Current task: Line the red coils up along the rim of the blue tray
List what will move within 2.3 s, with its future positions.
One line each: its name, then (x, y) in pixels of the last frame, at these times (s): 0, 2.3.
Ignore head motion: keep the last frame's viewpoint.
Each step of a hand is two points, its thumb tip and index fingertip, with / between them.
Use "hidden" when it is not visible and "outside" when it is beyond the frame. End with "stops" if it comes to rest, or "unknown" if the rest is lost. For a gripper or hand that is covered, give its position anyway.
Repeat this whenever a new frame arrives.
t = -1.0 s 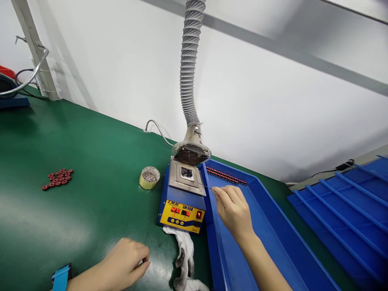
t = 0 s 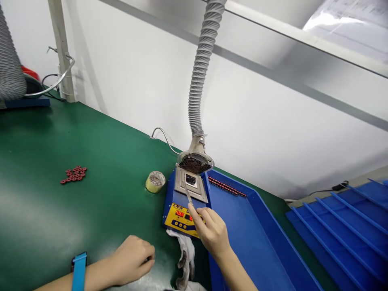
thin metal scraper: (189, 196) (167, 225)
right hand: (196, 214)/(188, 205) outside

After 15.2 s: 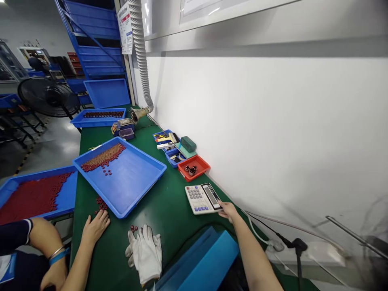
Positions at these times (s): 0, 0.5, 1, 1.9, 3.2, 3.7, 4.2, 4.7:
grey desktop calculator: (204, 198) (213, 207) hidden hidden hidden hidden hidden hidden
right hand: (217, 199)/(216, 204) (260, 211)/(248, 207) unknown

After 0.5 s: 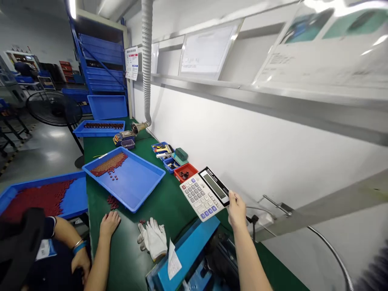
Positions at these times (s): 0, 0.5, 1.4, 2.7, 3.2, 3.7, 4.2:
grey desktop calculator: (205, 194) outside hidden hidden hidden hidden hidden
left hand: (116, 208)/(119, 208) outside unknown
right hand: (230, 191)/(225, 192) outside unknown

